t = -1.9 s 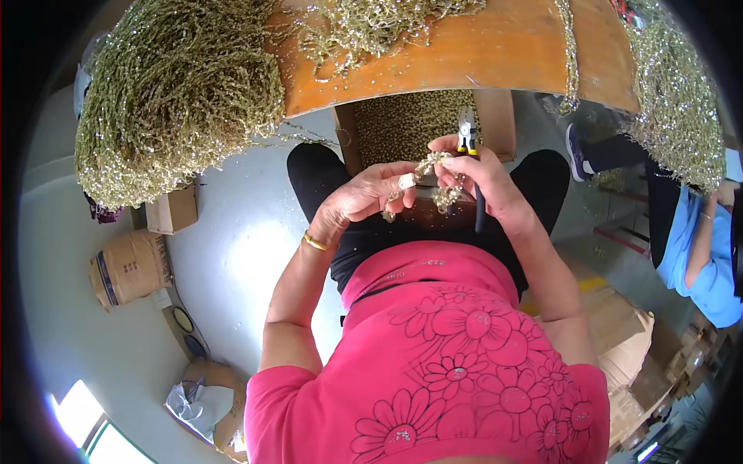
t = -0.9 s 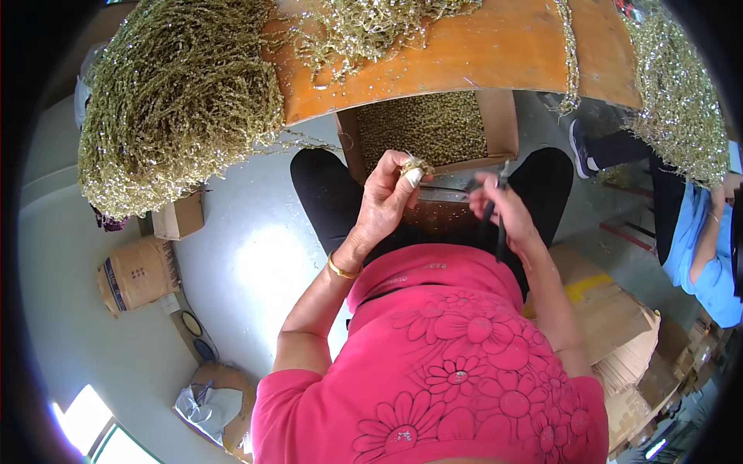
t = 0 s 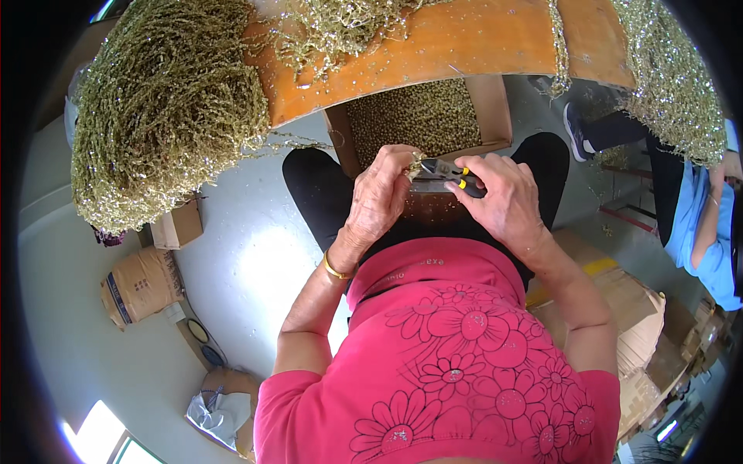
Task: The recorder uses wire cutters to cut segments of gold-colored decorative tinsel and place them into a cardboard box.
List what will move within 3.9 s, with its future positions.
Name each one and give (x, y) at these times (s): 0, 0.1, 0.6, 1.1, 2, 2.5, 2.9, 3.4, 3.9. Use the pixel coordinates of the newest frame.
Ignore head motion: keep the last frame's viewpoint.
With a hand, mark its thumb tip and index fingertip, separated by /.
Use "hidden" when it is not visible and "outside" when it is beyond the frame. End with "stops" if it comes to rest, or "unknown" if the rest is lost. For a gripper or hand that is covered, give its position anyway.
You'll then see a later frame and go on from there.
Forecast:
black and yellow wire cutters: (461, 177) (461, 177) (453, 177) (458, 174) (444, 171) (445, 167) (443, 170) (442, 169) (448, 159)
gold tinsel strand bundle: (413, 166) (414, 165) (416, 163) (414, 161) (405, 154) (402, 155) (400, 157) (398, 159) (402, 165)
left hand: (405, 173)/(413, 159) (402, 175)/(412, 159) (415, 155)/(418, 159) (415, 164)/(416, 162) (404, 156)/(408, 157) (401, 157)/(405, 154) (399, 158)/(403, 155) (398, 161)/(402, 158) (401, 159)/(404, 146)
right hand: (459, 188)/(466, 166) (462, 186)/(467, 164) (440, 186)/(450, 190) (453, 179)/(469, 175) (439, 178)/(451, 173) (439, 174)/(460, 168) (438, 179)/(456, 170) (437, 173)/(454, 167) (447, 161)/(457, 151)

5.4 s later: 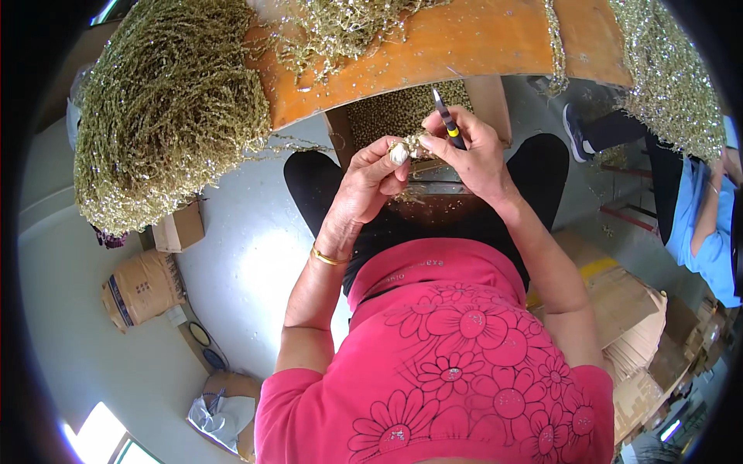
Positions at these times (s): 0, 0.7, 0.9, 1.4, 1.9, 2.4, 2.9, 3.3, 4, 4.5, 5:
black and yellow wire cutters: (452, 130) (445, 140) (447, 140) (455, 130) (442, 150) (447, 153) (468, 125) (468, 121) (409, 145) (444, 158) (431, 172)
gold tinsel strand bundle: (411, 151) (411, 135) (409, 146) (413, 144) (401, 141) (401, 138) (396, 119) (397, 137) (372, 147) (392, 144) (389, 147)
left hand: (400, 149)/(408, 151) (408, 149)/(417, 149) (404, 152)/(414, 159) (410, 150)/(415, 153) (405, 147)/(411, 139) (399, 151)/(401, 139) (382, 130)/(393, 136) (395, 141)/(406, 144) (342, 144)/(370, 151) (374, 149)/(389, 152) (372, 138)/(391, 140)
right hand: (427, 141)/(433, 128) (425, 143)/(433, 125) (422, 152)/(425, 131) (431, 142)/(431, 125) (436, 156)/(443, 140) (453, 162)/(456, 142) (453, 119)/(441, 131) (445, 124)/(446, 110) (397, 158)/(393, 148) (433, 144)/(420, 144) (428, 175)/(406, 176)

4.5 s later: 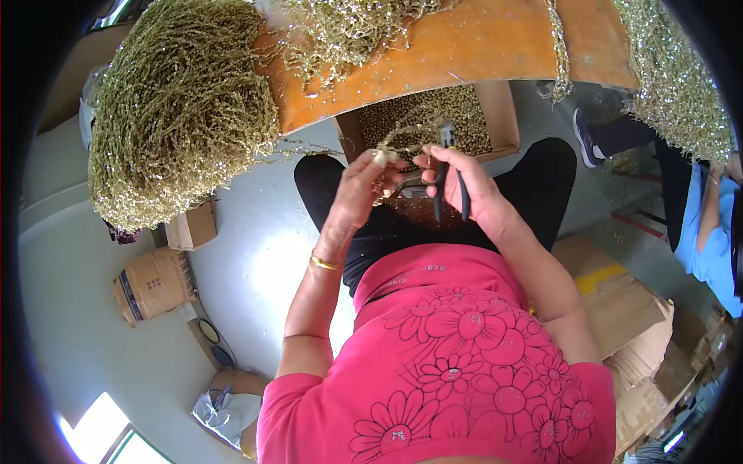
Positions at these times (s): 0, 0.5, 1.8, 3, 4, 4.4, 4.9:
black and yellow wire cutters: (449, 162) (434, 176) (430, 167) (492, 119) (494, 120) (498, 130) (474, 154)
gold tinsel strand bundle: (398, 148) (394, 152) (394, 150) (462, 143) (453, 135) (434, 127) (433, 132)
left hand: (380, 153)/(395, 157) (379, 143)/(397, 144) (379, 152)/(397, 154) (429, 130)/(434, 107) (444, 139)/(450, 143) (432, 138)/(443, 142) (426, 142)/(428, 138)
right hand: (438, 148)/(425, 148) (431, 179)/(411, 180) (422, 142)/(406, 154) (476, 129)/(473, 114) (466, 118)/(470, 107) (479, 124)/(475, 120) (470, 158)/(477, 134)

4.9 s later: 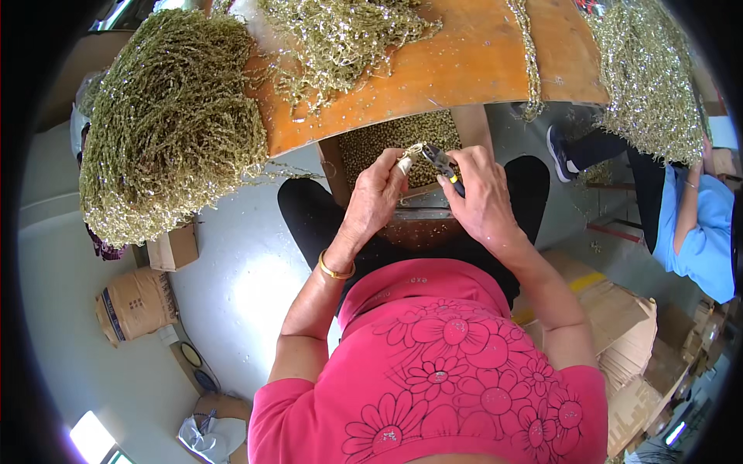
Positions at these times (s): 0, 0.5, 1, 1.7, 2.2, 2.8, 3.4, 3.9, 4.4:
black and yellow wire cutters: (450, 175) (446, 171) (440, 163) (436, 165) (489, 144) (409, 165) (468, 172) (536, 211) (544, 157)
gold tinsel strand bundle: (412, 155) (406, 157) (409, 161) (416, 168) (351, 155) (344, 117) (383, 106) (517, 100) (535, 51)
left hand: (405, 166)/(407, 161) (401, 165)/(401, 161) (406, 172)/(404, 166) (412, 174)/(411, 175) (348, 156)/(366, 160) (247, 41)/(265, 38) (240, 24)/(259, 14) outside (549, 43)/(552, 45)
right hand: (447, 179)/(453, 157) (444, 176)/(448, 152) (437, 168)/(445, 153) (425, 164)/(435, 155) (472, 136)/(466, 147) (395, 181)/(392, 184) (465, 162)/(437, 163) (530, 201)/(524, 204) (570, 143)/(554, 139)

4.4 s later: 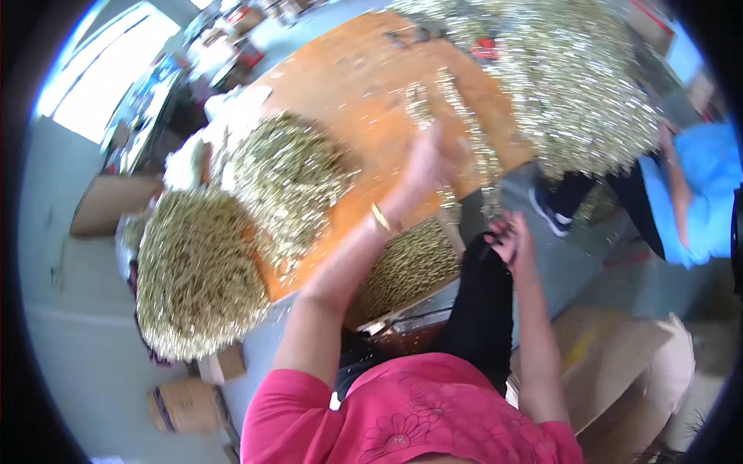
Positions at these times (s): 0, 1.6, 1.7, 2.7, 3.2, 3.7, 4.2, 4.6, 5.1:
black and yellow wire cutters: (497, 238) (348, 250) (339, 243) (352, 287) (364, 279) (361, 277) (360, 298) (348, 312) (359, 286)
loose gold tinsel bunch: hidden (180, 272) (194, 274) (342, 339) (343, 345) (350, 336) stops
left hand: (442, 134)/(450, 132) (163, 288)/(161, 272) (173, 286)/(174, 266) (342, 331)/(346, 321) (330, 329)/(340, 320) (337, 324)/(340, 313) (339, 327)/(338, 315) (344, 323)/(342, 317) (337, 325)/(332, 311)
right hand: (515, 212)/(504, 213) (335, 264)/(343, 257) (328, 259)/(337, 255) (337, 310)/(338, 302) (341, 305)/(345, 297) (342, 304)/(347, 294) (350, 319)/(350, 308) stops

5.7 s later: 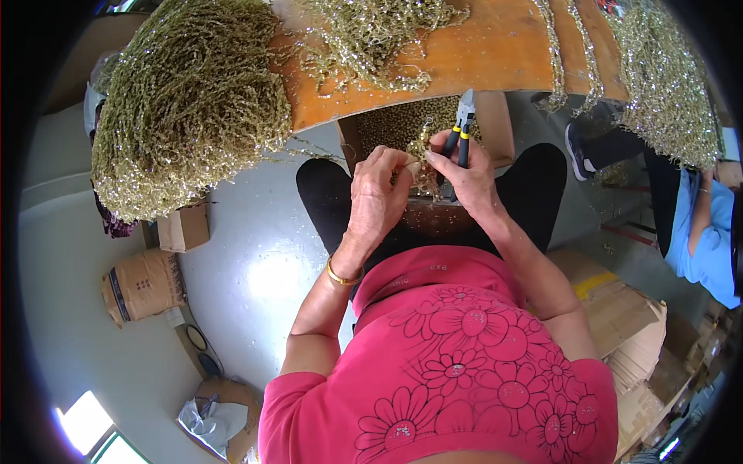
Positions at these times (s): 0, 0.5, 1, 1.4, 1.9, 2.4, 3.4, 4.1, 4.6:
black and yellow wire cutters: (461, 132) (454, 143) (456, 140) (450, 135) (449, 127) (445, 129) (450, 111) (458, 108) (479, 106)
loose gold tinsel bunch: (423, 162) (421, 154) (423, 161) (422, 159) (427, 164) (422, 179) (417, 152) (415, 147) (436, 151)
left hand: (412, 171)/(406, 164) (412, 164)/(407, 157) (414, 169)/(409, 166) (413, 170)/(407, 165) (416, 165)/(409, 158) (407, 166)/(412, 166) (393, 135)/(398, 132) (387, 120)/(393, 116) (411, 142)/(414, 148)
right hand: (430, 156)/(433, 144) (426, 162)/(434, 151) (429, 160)/(436, 151) (421, 165)/(429, 148) (431, 155)/(433, 143) (429, 157)/(425, 153) (424, 137)/(427, 125) (444, 132)/(432, 118) (473, 119)/(460, 107)

